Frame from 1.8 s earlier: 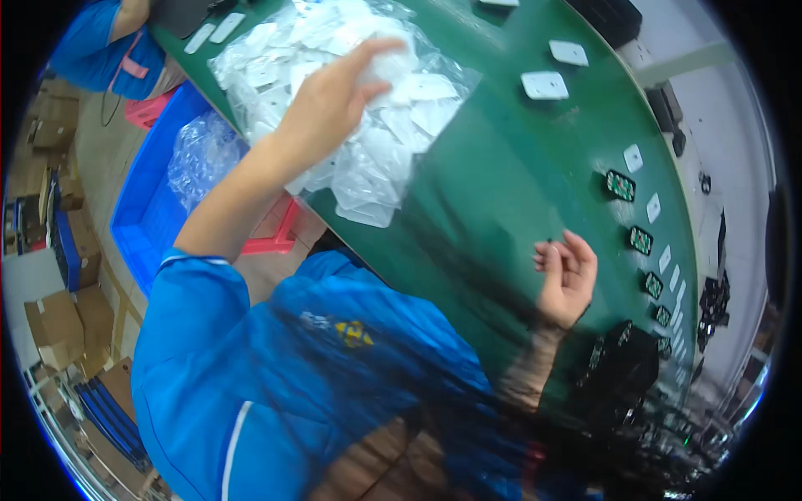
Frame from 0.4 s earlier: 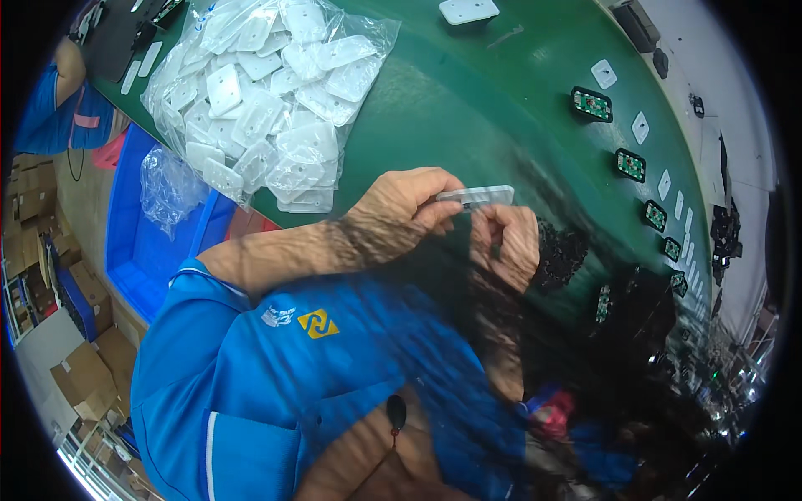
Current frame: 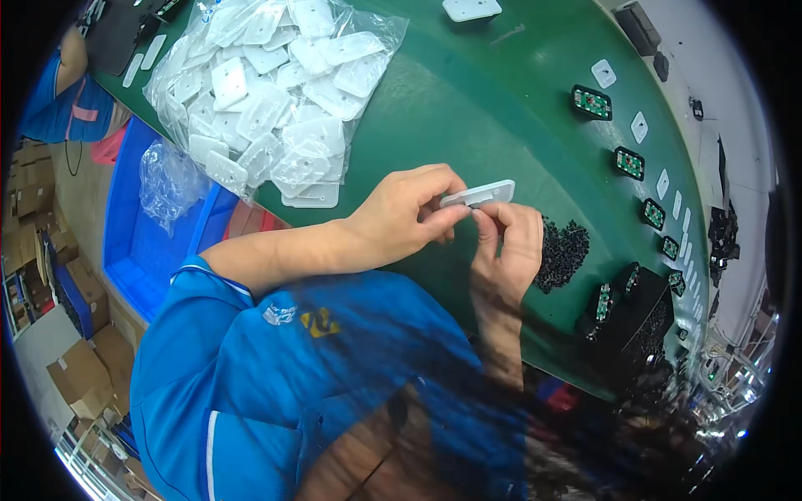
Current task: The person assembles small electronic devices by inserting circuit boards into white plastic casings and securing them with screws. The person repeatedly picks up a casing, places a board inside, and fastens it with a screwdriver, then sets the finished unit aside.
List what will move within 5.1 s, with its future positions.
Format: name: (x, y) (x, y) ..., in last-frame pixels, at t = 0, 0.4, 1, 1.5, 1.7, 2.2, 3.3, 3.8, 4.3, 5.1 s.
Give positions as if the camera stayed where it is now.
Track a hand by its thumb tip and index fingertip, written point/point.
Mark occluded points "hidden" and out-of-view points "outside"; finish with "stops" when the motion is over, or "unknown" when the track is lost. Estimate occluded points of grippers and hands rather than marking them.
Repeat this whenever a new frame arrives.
white plastic cover: (479, 194) (483, 198) (478, 208) (472, 219) (470, 222) (470, 232) (482, 221) (488, 225) (480, 145) (491, 155)
small black button: (470, 207) (475, 206) (467, 217) (464, 222) hidden hidden hidden (480, 223) (477, 138) (489, 148)
left hand: (459, 212)/(460, 206) (458, 210)/(463, 205) (453, 218)/(452, 214) (458, 231)/(454, 222) (456, 231)/(450, 221) (457, 243)/(455, 229) (466, 235)/(465, 226) (471, 225)/(476, 218) (468, 124)/(469, 117) (362, 91)/(358, 76)
right hand: (477, 210)/(488, 208) (475, 216)/(488, 215) (475, 219)/(507, 199) (472, 226)/(480, 214) (477, 232)/(480, 212) (471, 241)/(474, 230) (497, 223)/(516, 218) (487, 235)/(497, 225) (575, 205)/(589, 192) (588, 269)/(593, 266)

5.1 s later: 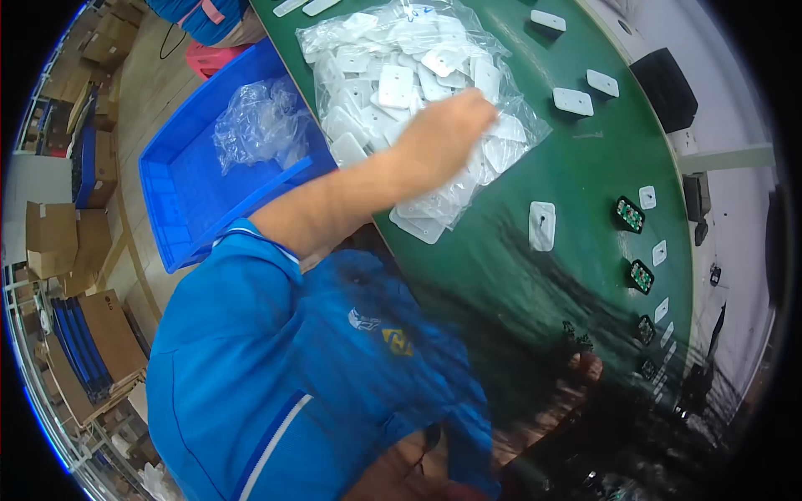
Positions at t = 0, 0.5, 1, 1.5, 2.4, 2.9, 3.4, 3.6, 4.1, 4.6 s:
white plastic cover: hidden hidden hidden (519, 301) (527, 332) (541, 308) (543, 311) (537, 313) (521, 327) (518, 283)
small black button: hidden hidden hidden hidden hidden (535, 311) (530, 313) (528, 313) (515, 323) (518, 277)
left hand: (483, 136)/(486, 124) (431, 87)/(435, 71) (431, 62)/(436, 49) (528, 293)/(549, 285) (550, 336)/(555, 307) (531, 308)/(532, 305) (525, 315)/(528, 309) (524, 316)/(523, 311) (513, 328)/(512, 324) (516, 265)/(519, 258)
right hand: (577, 356)/(583, 355) (589, 351)/(587, 354) (596, 358)/(596, 351) (546, 323)/(552, 322) (565, 322)/(573, 322) (541, 323)/(548, 326) (533, 318)/(540, 327) (544, 324)/(560, 324) (521, 333)/(531, 328) (558, 320)/(567, 311)

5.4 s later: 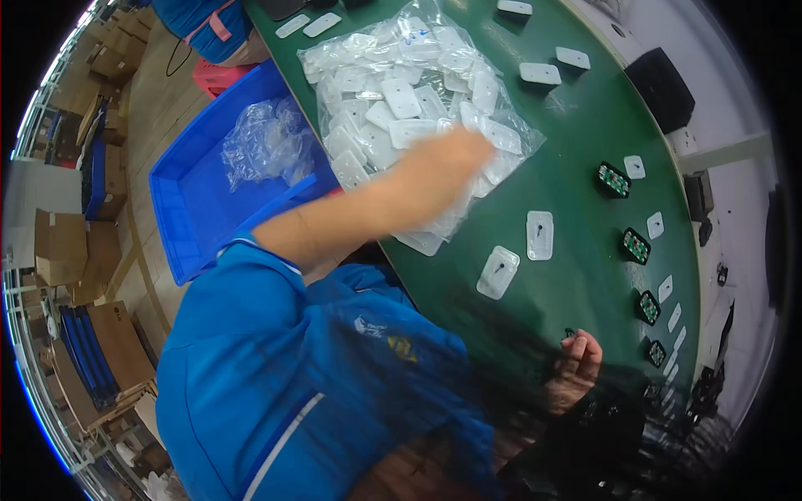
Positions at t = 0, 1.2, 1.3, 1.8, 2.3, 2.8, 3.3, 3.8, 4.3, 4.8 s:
white plastic cover: hidden (508, 297) (512, 301) (568, 327) (551, 322) (562, 321) (549, 322) (536, 333) (565, 322) (571, 326)
small black button: hidden hidden hidden hidden (549, 324) (549, 320) (543, 322) (558, 320) (571, 318) (573, 322)
left hand: (461, 170)/(488, 154) (493, 292)/(523, 285) (498, 297)/(526, 298) (541, 338)/(566, 338) (548, 322)/(556, 320) (539, 324)/(548, 318) (536, 323)/(534, 318) (524, 332)/(526, 327) (575, 303)/(577, 303) (573, 306)/(580, 310)
right hand: (581, 337)/(578, 331) (565, 338)/(572, 338) (569, 338)/(575, 339) (560, 343)/(576, 336) (551, 335)/(561, 336) (551, 330)/(558, 336) (555, 332)/(583, 326) (532, 339)/(545, 340) (567, 347)/(582, 338) (582, 365)/(591, 363)

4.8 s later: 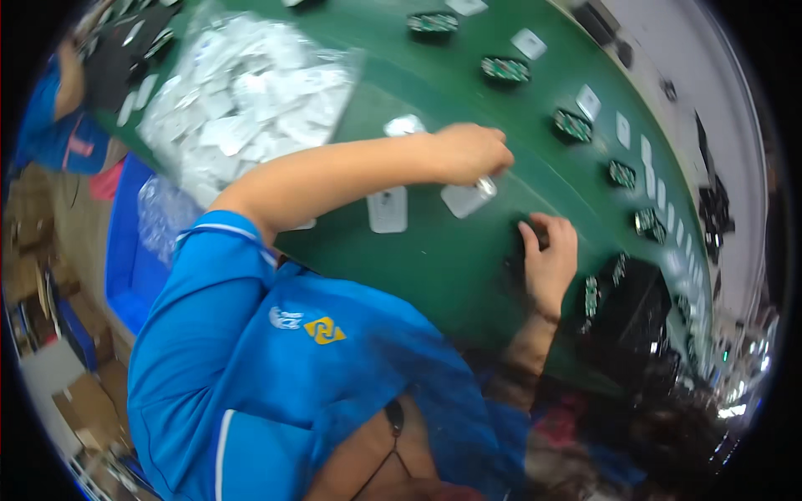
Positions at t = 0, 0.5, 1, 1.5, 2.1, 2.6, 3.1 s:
white plastic cover: hidden hidden hidden (387, 211) (457, 246) (474, 212) (475, 225)
small black button: hidden hidden (544, 217) (477, 216) (477, 234) (466, 217) (470, 230)
left hand: (476, 175)/(488, 175) (289, 105)/(285, 96) (272, 90)/(258, 76) (391, 184)/(406, 161) (462, 234)/(474, 222) (455, 222)/(458, 215) (457, 236)/(464, 226)
right hand: (528, 229)/(538, 222) (537, 219)/(540, 220) (549, 221)/(550, 211) (482, 225)/(502, 194) (478, 241)/(483, 238) (467, 229)/(475, 233) (466, 235)/(476, 244)

